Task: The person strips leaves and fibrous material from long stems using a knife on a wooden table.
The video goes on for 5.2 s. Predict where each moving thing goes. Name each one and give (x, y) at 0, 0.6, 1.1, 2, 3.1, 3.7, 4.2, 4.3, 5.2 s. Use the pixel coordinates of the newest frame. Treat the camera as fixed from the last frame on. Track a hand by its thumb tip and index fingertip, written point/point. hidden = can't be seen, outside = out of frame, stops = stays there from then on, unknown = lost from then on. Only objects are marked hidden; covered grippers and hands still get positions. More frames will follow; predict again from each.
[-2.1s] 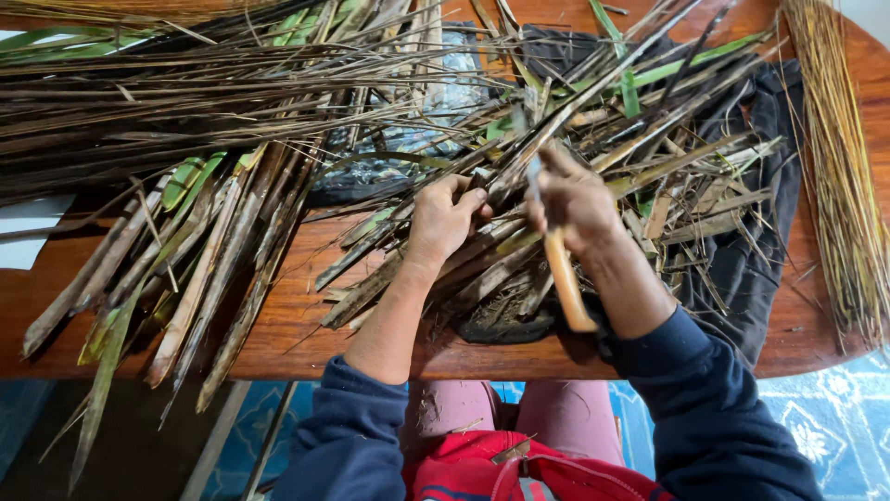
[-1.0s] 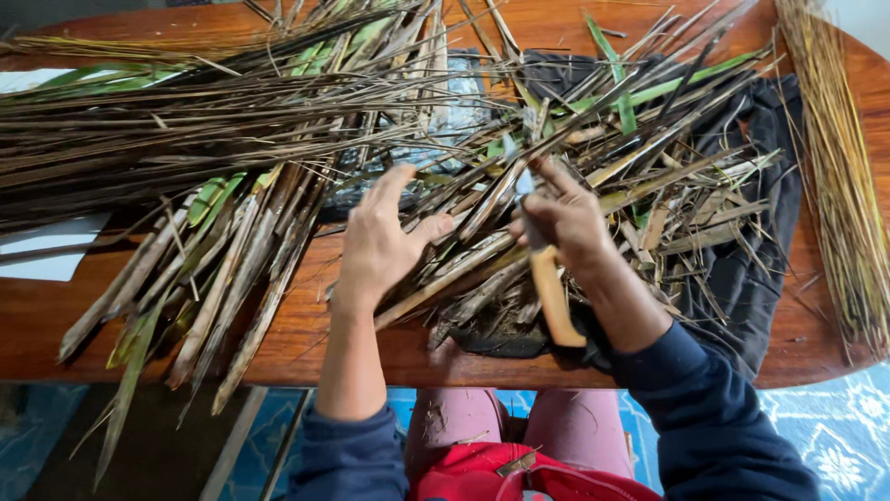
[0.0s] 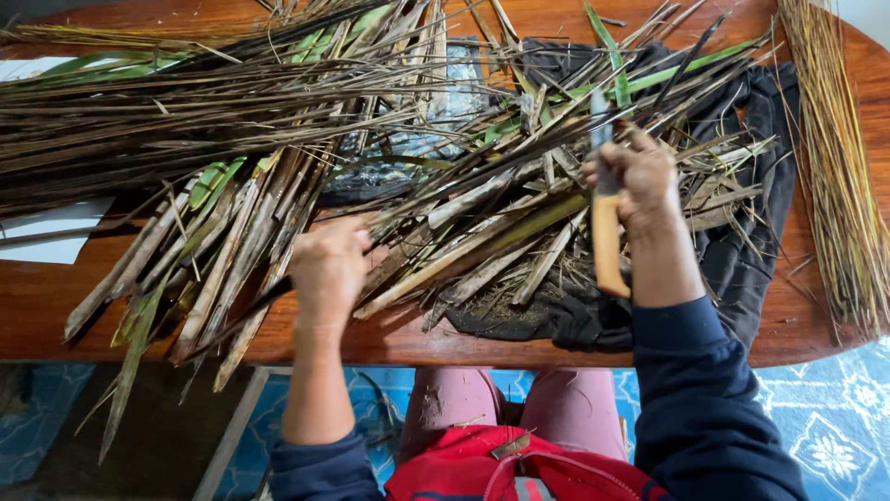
knife with orange handle: (605, 195) (585, 206) (564, 225) (622, 204) (565, 228) (572, 228) (602, 209) (592, 215) (608, 215)
long thin palm stem: (466, 174) (516, 152) (529, 153) (558, 139) (542, 172) (542, 166) (549, 162) (547, 161) (549, 169)
left hand: (365, 237)/(368, 230) (462, 177)/(443, 145) (500, 156)/(504, 148) (489, 190)/(486, 167) (502, 191)/(503, 197) (508, 197)/(512, 181) (507, 197)/(503, 190) (502, 196)/(498, 188) (496, 203)/(506, 204)
right hand: (604, 149)/(614, 120) (574, 159)/(581, 138) (554, 191)/(542, 147) (636, 125)/(615, 107) (553, 187)/(538, 178) (552, 181)/(538, 151) (592, 154)/(587, 134) (570, 170)/(566, 142) (592, 165)/(588, 137)

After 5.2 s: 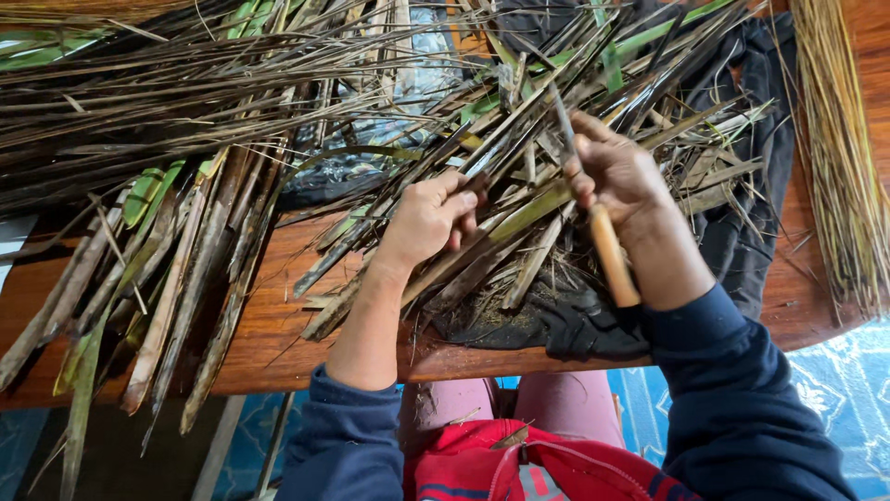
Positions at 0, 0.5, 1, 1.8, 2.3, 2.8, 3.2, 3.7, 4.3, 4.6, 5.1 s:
knife with orange handle: (594, 202) (533, 245) (566, 220) (530, 254) (585, 203) (533, 251) (609, 184) (538, 242) (526, 261) (590, 197) (546, 235)
long thin palm stem: (528, 156) (496, 165) (511, 156) (487, 165) (514, 154) (489, 171) (518, 155) (498, 168) (485, 171) (514, 151) (490, 164)
left hand: (472, 200)/(483, 201) (465, 180)/(467, 176) (473, 178)/(476, 175) (452, 175)/(453, 180) (467, 192)/(465, 195) (455, 192)/(459, 195) (464, 193)/(463, 193) (458, 187)/(460, 190) (461, 188)/(460, 185) stops
right hand: (575, 147)/(570, 115) (507, 208)/(497, 164) (544, 167)/(542, 138) (496, 216)/(487, 164) (573, 140)/(569, 100) (505, 211)/(493, 162) (607, 131)/(607, 93) (513, 196)/(508, 158) (495, 210)/(485, 171) (581, 139)/(584, 103) (522, 183)/(518, 144)

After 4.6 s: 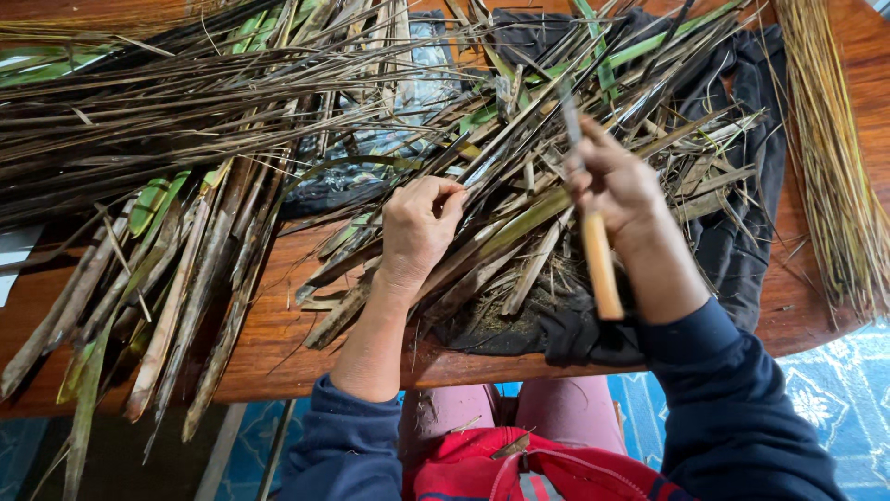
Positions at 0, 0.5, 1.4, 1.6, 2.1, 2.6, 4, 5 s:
knife with orange handle: (590, 205) (547, 243) (565, 227) (537, 245) (525, 257) (568, 218) (532, 259) (605, 197)
long thin palm stem: (515, 160) (491, 173) (497, 167) (483, 175) (475, 180) (496, 178) (475, 181) (477, 166)
left hand: (463, 193)/(459, 196) (461, 192)/(456, 193) (453, 192)/(449, 195) (449, 188)/(447, 197) (464, 192)/(467, 189) (472, 196)/(472, 201) (458, 190)/(460, 196) (426, 181)/(430, 188)
right hand: (580, 148)/(583, 113) (523, 191)/(518, 154) (557, 171)/(555, 132) (524, 196)/(518, 155) (502, 210)/(500, 174) (557, 163)/(555, 140) (505, 216)/(495, 173) (601, 140)/(598, 118)

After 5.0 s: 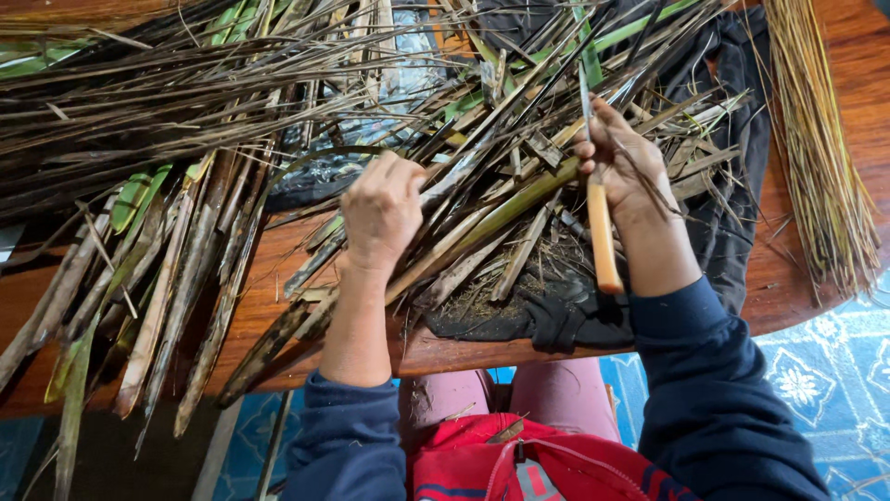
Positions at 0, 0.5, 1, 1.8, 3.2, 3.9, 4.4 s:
knife with orange handle: (595, 181) (548, 213) (531, 233) (586, 185) (584, 185) (523, 242) (563, 206)
long thin palm stem: (466, 153) (445, 152) (459, 171) (423, 143) (422, 162) (463, 181) (431, 164)
left hand: (415, 169)/(420, 175) (417, 172)/(415, 175) (453, 184)/(451, 187) (395, 165)/(397, 169) (387, 175)/(389, 180) (454, 186)/(453, 187) (390, 174)/(393, 181)
right hand: (589, 124)/(587, 101) (532, 159)/(528, 122) (505, 182)/(498, 147) (581, 134)/(587, 87) (586, 126)/(582, 99) (489, 197)/(471, 161) (549, 145)/(544, 114)

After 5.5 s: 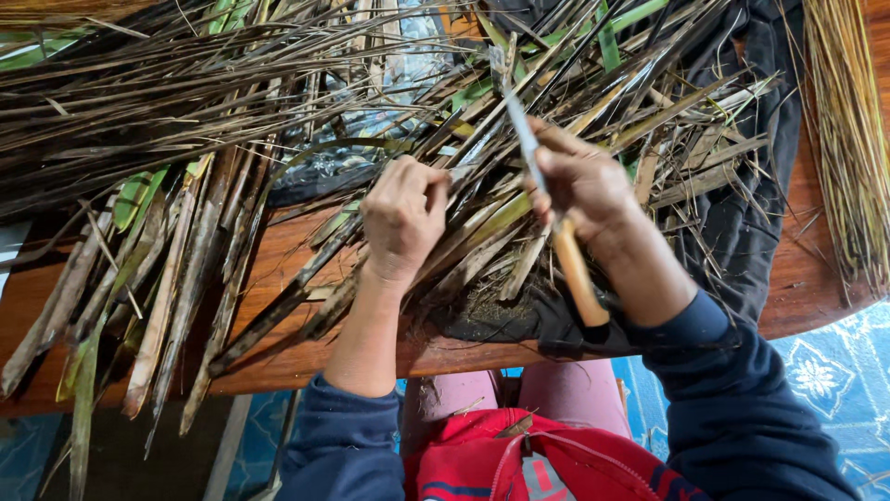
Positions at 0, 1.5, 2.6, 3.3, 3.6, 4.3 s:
knife with orange handle: (556, 216) (609, 179) (542, 203) (542, 203) (542, 200) (547, 184)
long thin palm stem: (466, 167) (409, 140) (532, 343) (329, 155) (223, 234) (181, 350)
left hand: (442, 171)/(440, 179) (352, 149)/(361, 160) (583, 337)/(571, 337) (337, 76)/(265, 60) (102, 118)/(126, 152) (181, 334)/(175, 287)
right hand: (541, 155)/(525, 128) (613, 98)/(603, 68) (529, 95)/(527, 57) (510, 205)/(502, 192) (531, 214)/(534, 157) (541, 200)/(556, 142)

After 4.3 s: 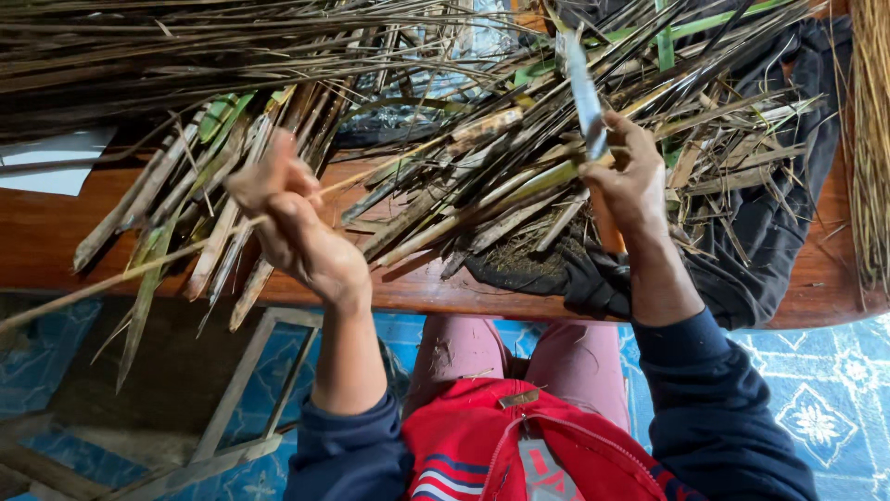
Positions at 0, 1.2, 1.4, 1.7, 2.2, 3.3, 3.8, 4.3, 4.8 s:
knife with orange handle: (597, 153) (593, 184) (569, 208) (505, 264) (538, 189) (526, 186) (528, 185) (562, 151) (599, 137)
long thin palm stem: (278, 213) (361, 233) (372, 229) (383, 240) (363, 246) (421, 186) (418, 189) (407, 201) (391, 208)
left hand: (282, 198)/(284, 158) (391, 212)/(373, 221) (396, 212)/(381, 221) (414, 212)/(398, 223) (381, 228)/(366, 238) (455, 138)/(459, 150) (451, 152)/(449, 155) (439, 177)/(439, 178) (421, 176)/(424, 184)
right hand: (587, 171)/(609, 120) (587, 160)/(572, 147) (567, 193)/(549, 174) (491, 247)/(458, 202) (528, 158)/(521, 121) (518, 178)/(501, 136) (514, 170)/(502, 143) (557, 132)/(576, 78) (602, 104)/(596, 87)

